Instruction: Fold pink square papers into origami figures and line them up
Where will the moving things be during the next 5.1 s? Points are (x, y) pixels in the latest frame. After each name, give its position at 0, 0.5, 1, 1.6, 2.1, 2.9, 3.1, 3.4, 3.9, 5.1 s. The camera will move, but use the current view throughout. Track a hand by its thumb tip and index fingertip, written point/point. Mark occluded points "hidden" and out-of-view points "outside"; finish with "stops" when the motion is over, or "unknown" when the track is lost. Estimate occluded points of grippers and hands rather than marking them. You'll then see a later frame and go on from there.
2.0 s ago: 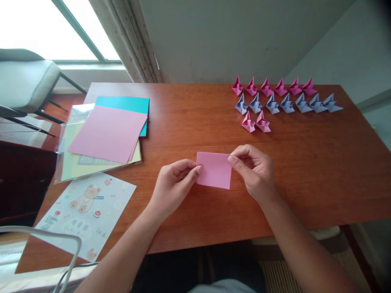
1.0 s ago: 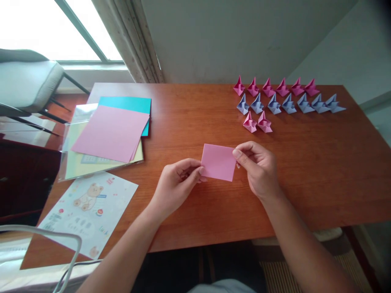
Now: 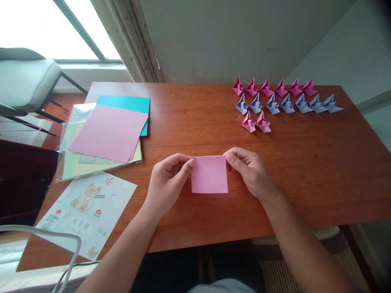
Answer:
folded pink paper: (210, 174) (209, 177) (207, 180) (215, 165) (214, 163) (216, 164) (216, 164) (216, 164) (218, 164) (210, 175)
left hand: (198, 161)/(195, 169) (199, 162)/(196, 173) (198, 162)/(194, 172) (206, 169)/(201, 178) (204, 166)/(201, 173) (209, 170)/(204, 175) (209, 170)/(204, 175) (209, 170)/(204, 176) (208, 171)/(206, 177) (194, 162)/(201, 175)
right hand: (226, 155)/(226, 167) (222, 160)/(224, 168) (221, 163)/(223, 172) (229, 152)/(229, 160) (235, 148)/(232, 165) (235, 147)/(231, 162) (232, 148)/(230, 160) (230, 150)/(225, 153) (228, 153)/(225, 144) (221, 161)/(222, 167)

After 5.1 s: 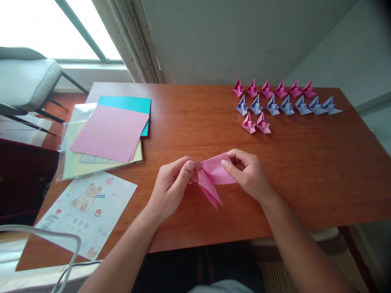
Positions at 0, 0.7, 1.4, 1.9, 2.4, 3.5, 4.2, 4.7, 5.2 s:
folded pink paper: (210, 176) (207, 173) (210, 189) stops
left hand: (194, 162)/(201, 176) (198, 168)/(198, 171) (192, 194)/(199, 182) stops
right hand: (221, 162)/(222, 167) (222, 160)/(221, 165) (227, 182)/(229, 174) (218, 186)/(231, 160) (219, 180)/(226, 159) (228, 202)/(216, 201) (225, 204)/(217, 204) (226, 204)/(218, 201) (226, 204)/(217, 201)

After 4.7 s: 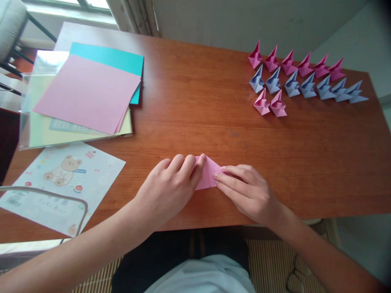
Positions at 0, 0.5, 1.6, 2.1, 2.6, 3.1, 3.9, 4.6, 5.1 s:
left hand: (190, 173)/(203, 157) (189, 175)/(203, 156) (191, 175)/(202, 156) (198, 185)/(208, 173) (197, 185)/(209, 170) (196, 187)/(209, 174) (203, 196)/(208, 173) (202, 185)/(208, 175) (201, 187)/(210, 175)
right hand: (224, 189)/(216, 186) (224, 189)/(215, 185) (225, 188)/(214, 186) (225, 188)/(215, 186) (225, 188)/(214, 186) (226, 188)/(214, 186) (221, 172)/(215, 164) (219, 178)/(214, 163) (220, 178)/(213, 164)

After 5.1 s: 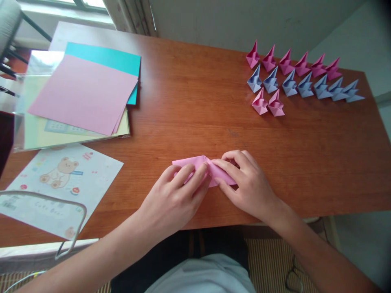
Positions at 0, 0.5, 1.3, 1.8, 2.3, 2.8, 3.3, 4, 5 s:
left hand: (199, 187)/(209, 175) (196, 187)/(208, 176) (196, 188)/(209, 174) (195, 188)/(208, 174) (196, 185)/(207, 174) (195, 184)/(205, 175) (207, 181)/(210, 172) (207, 180)/(209, 185) (193, 178)/(205, 159)
right hand: (218, 178)/(212, 164) (213, 161)/(217, 167) (213, 159)/(225, 161) (243, 177)/(256, 180) (217, 174)/(209, 168) (220, 178)/(223, 172) (218, 185)/(215, 181) (237, 167)/(245, 139) (230, 164)/(227, 151)

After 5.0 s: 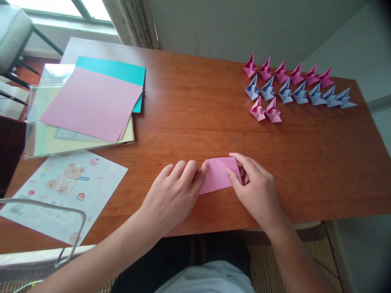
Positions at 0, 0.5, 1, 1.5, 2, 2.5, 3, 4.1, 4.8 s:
left hand: (195, 183)/(206, 164) (195, 181)/(205, 164) (195, 181)/(204, 164) (195, 181)/(204, 164) (196, 182)/(205, 166) (201, 190)/(207, 178) (201, 191)/(205, 181) (200, 191)/(204, 181) (201, 192)/(209, 180)
right hand: (231, 169)/(228, 156) (232, 178)/(219, 171) (230, 183)/(216, 177) (228, 188)/(218, 184) (225, 188)/(217, 184) (224, 189)/(217, 187) (226, 191)/(218, 188) (225, 191)/(217, 192) (224, 192)/(216, 192)

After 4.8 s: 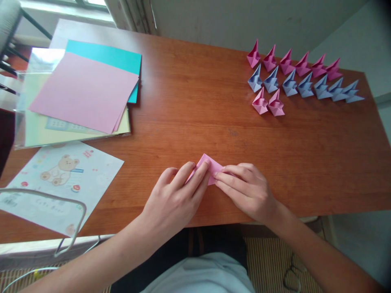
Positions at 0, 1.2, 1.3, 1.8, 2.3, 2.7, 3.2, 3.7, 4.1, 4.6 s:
right hand: (222, 186)/(214, 186) (210, 152)/(212, 156) (208, 152)/(211, 155) (208, 153)/(212, 155) (207, 151)/(213, 154) (207, 152)/(212, 153) (207, 151)/(212, 154) (209, 152)/(214, 154) (213, 158)/(223, 158) (239, 176)/(250, 176)

